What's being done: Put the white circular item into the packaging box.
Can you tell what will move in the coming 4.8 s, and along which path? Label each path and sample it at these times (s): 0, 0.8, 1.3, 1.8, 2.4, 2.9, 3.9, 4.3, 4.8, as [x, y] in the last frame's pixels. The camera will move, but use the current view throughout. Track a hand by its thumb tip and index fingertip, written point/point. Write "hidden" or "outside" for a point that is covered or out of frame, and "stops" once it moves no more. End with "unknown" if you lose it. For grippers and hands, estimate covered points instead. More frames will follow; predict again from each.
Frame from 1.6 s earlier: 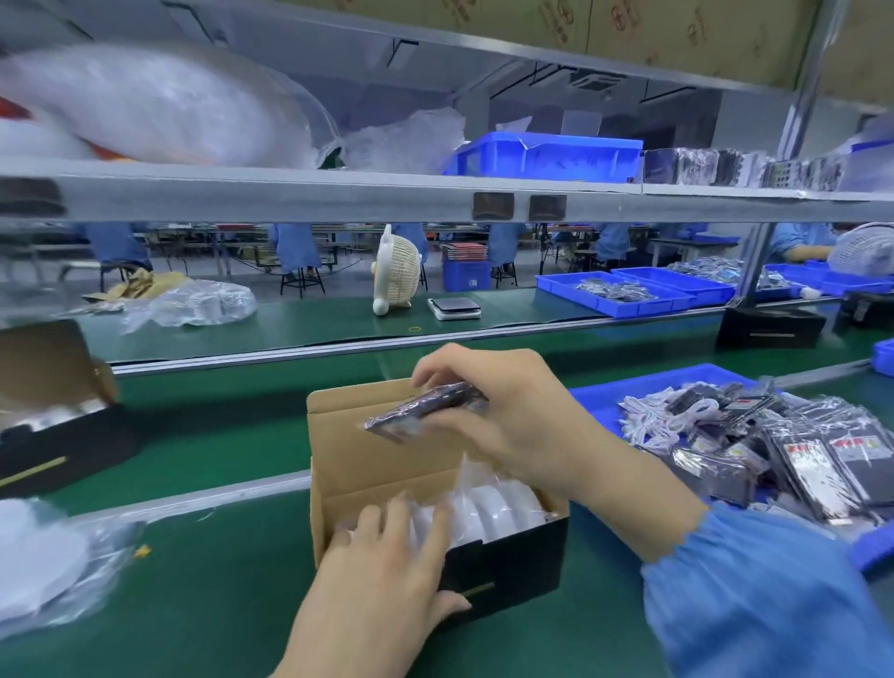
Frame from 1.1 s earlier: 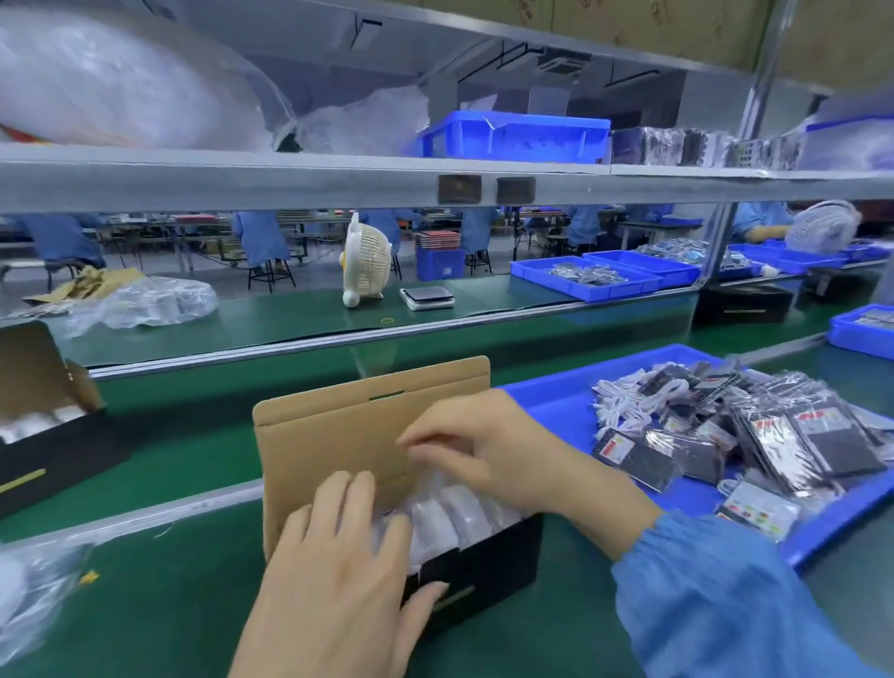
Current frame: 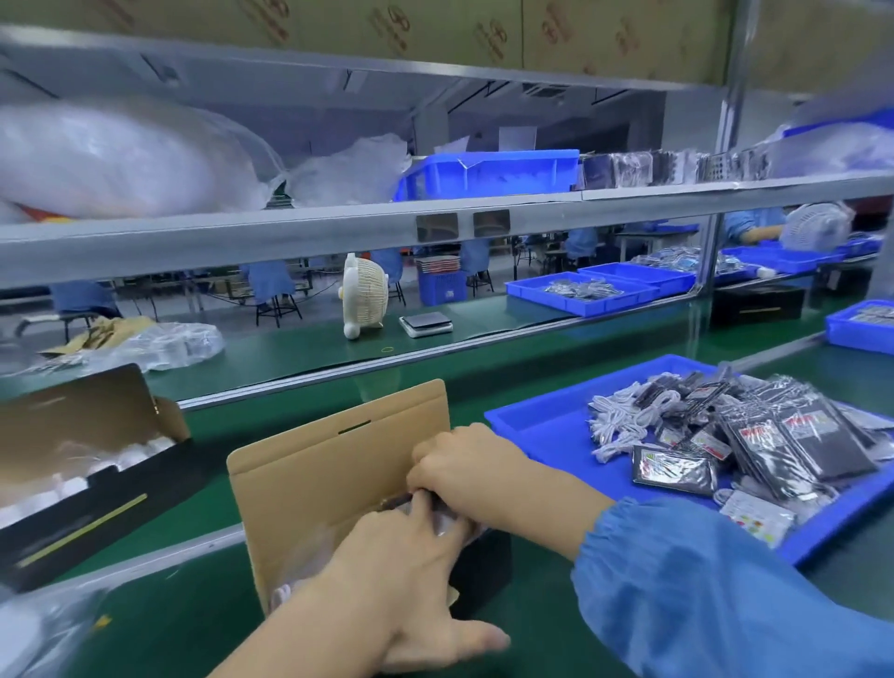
black cardboard packaging box: [363, 517] [285, 586] [337, 606] [288, 616] [258, 647] [384, 464] [561, 375] stops
black cardboard packaging box: [91, 475] [91, 475] [91, 475] [91, 475] [91, 475] [267, 430] [263, 577] [250, 575] [299, 573]
remote control in plastic wrap: hidden hidden hidden hidden hidden hidden [638, 487] [627, 466] [315, 518]
left hand: [505, 619]/[492, 497] [317, 590]/[313, 564] unknown
right hand: [443, 482]/[425, 483] [458, 521]/[450, 508] [469, 564]/[453, 543] [439, 602]/[421, 569] [408, 603]/[413, 596] [461, 449]/[445, 437] [641, 510]/[610, 472] [651, 487]/[621, 453] [335, 513]/[315, 493]

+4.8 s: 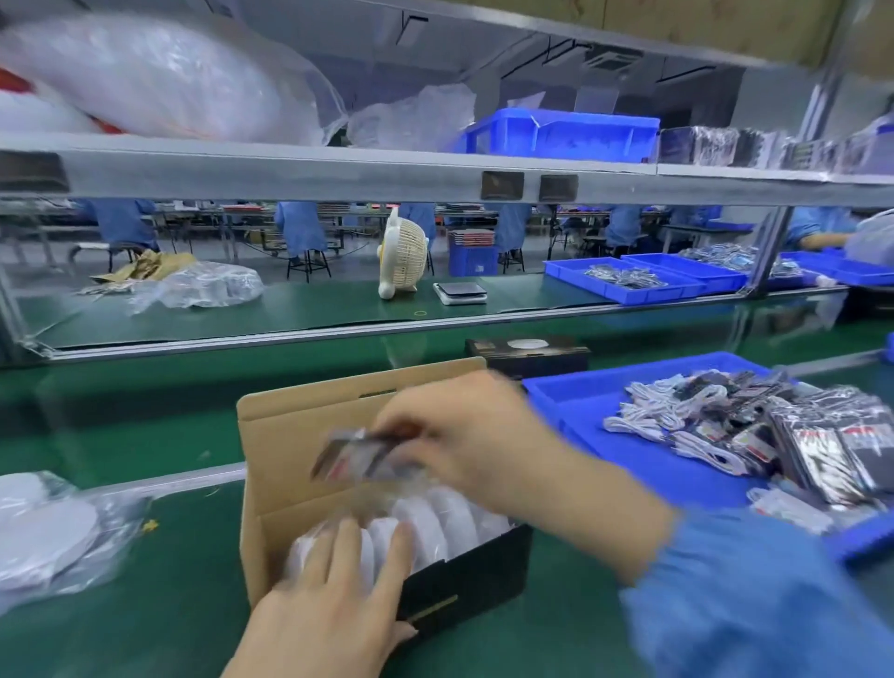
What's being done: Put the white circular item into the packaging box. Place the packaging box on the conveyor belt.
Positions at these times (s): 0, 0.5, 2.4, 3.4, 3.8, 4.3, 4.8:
black cardboard packaging box: [347, 501] [382, 507] [365, 509] [384, 527] [395, 579] [390, 573] [368, 582]
right hand: [383, 454]/[364, 432] [694, 510]/[658, 471] [723, 455]/[685, 440] [494, 374]/[476, 349] [480, 511]/[468, 494] [479, 544]/[462, 522] [397, 585]/[409, 564]

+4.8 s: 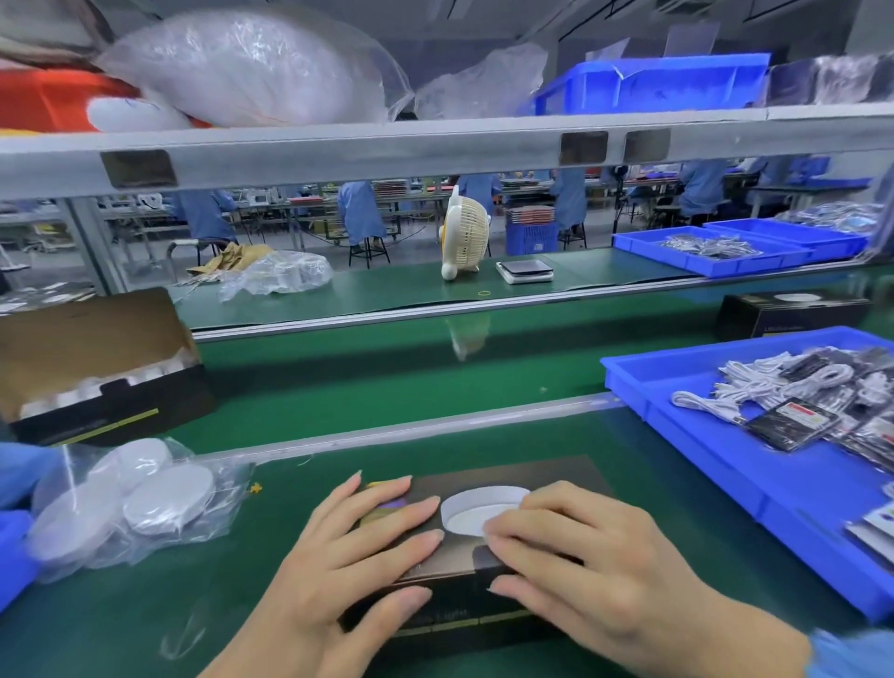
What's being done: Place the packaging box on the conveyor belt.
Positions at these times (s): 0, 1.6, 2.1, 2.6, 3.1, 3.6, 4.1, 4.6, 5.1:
black cardboard packaging box: [468, 552] [726, 309] stops
black cardboard packaging box: [101, 370] hidden [487, 475] [515, 469] [496, 466] [499, 467] [499, 470] [466, 456] [443, 448]
coiled white cable: hidden hidden [460, 422] [438, 446] [415, 471] [389, 499] stops
remote control in plastic wrap: hidden hidden hidden [865, 413] [783, 427] [857, 386] [430, 454] hidden hidden

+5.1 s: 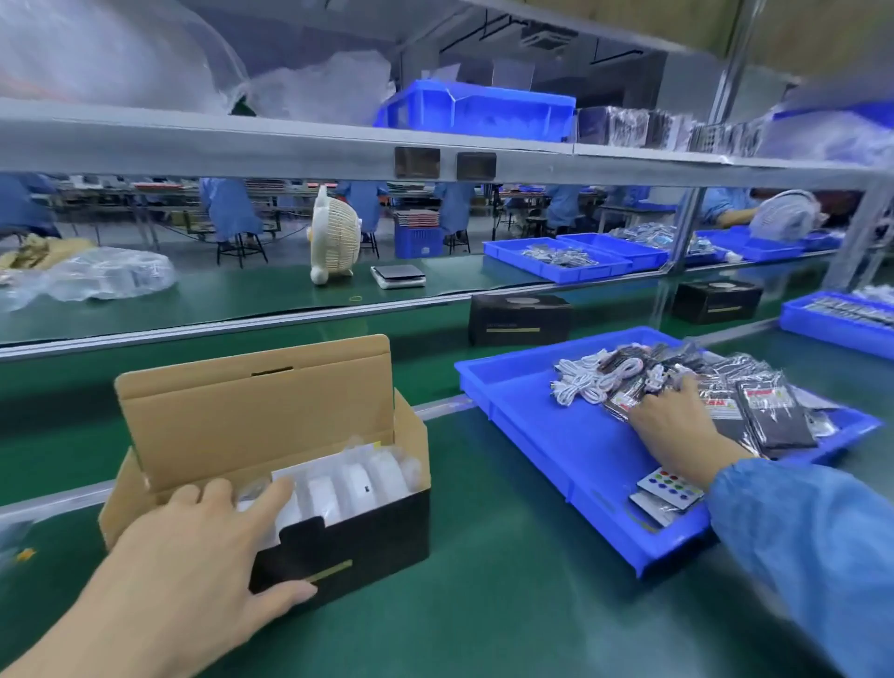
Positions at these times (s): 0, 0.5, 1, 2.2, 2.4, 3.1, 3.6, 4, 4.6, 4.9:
black cardboard packaging box: [272, 475] [284, 482] [275, 486] [280, 553] [280, 553] [276, 561] [262, 559] [260, 551] [289, 365] [289, 365]
remote control in plastic wrap: hidden [629, 374] [343, 457] hidden hidden hidden hidden hidden hidden hidden
left hand: [306, 612]/[265, 530] [324, 564]/[294, 467] [361, 553]/[349, 481] [185, 535]/[206, 508] [199, 550]/[214, 510] [209, 565]/[232, 522] [239, 575]/[250, 535] [242, 574]/[255, 533] [240, 583]/[253, 548] [270, 603]/[281, 519]
right hand: [658, 418]/[650, 424] [646, 362]/[626, 338] [377, 446]/[365, 455] [404, 469]/[380, 465] [396, 495]/[381, 475] [391, 505]/[394, 492] [316, 546]/[316, 516] [318, 547]/[320, 536] [319, 517]/[299, 520] [253, 620]/[222, 606]

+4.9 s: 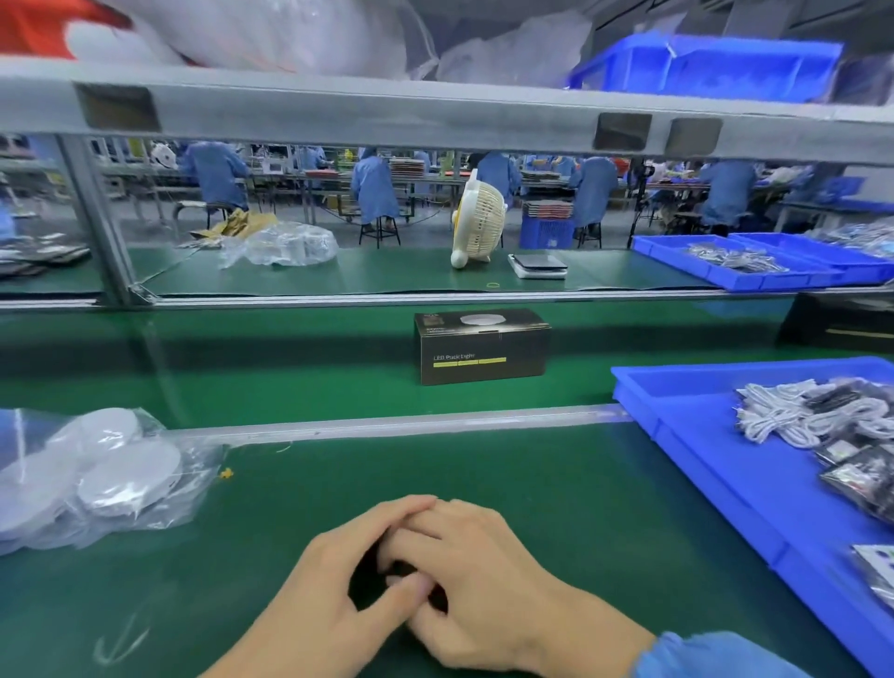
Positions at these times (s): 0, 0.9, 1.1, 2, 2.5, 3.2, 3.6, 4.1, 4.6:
left hand: [428, 588]/[442, 502] [371, 558]/[409, 520] [368, 558]/[408, 510] [383, 562]/[397, 531] [380, 564]/[402, 536] [381, 572]/[394, 549] [377, 570]/[406, 545] [380, 556]/[399, 522] [383, 567]/[394, 569]
right hand: [407, 597]/[380, 574] [382, 585]/[358, 543] [383, 584]/[358, 537] [388, 575]/[366, 551] [389, 579]/[367, 556] [389, 583]/[367, 559] [389, 582]/[368, 558] [389, 575]/[368, 550] [391, 587]/[370, 561]

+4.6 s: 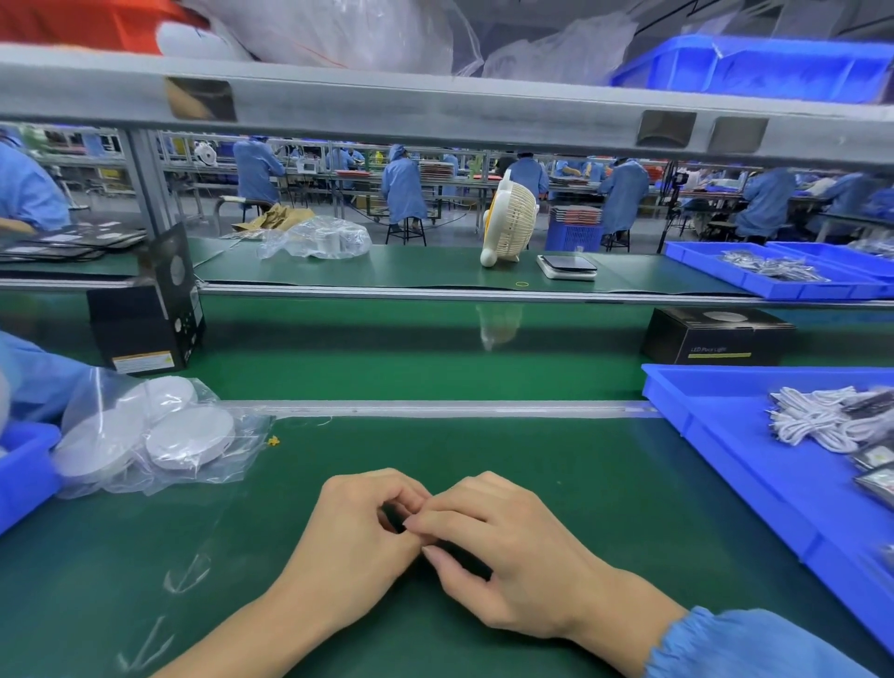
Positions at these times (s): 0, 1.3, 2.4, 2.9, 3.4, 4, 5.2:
black cardboard packaging box: [148, 310] [148, 310] [148, 310] [148, 310] [148, 310] [369, 305] [456, 450]
left hand: [420, 530]/[432, 531] [431, 535]/[436, 535] [431, 536]/[440, 533] [428, 539]/[440, 538] [462, 481]/[447, 457] [392, 323]/[352, 288] [350, 420]/[337, 402]
right hand: [430, 546]/[410, 522] [430, 551]/[407, 524] [425, 552]/[403, 524] [425, 553]/[402, 528] [476, 450]/[444, 451] [502, 427]/[478, 402] [785, 387]/[786, 371]

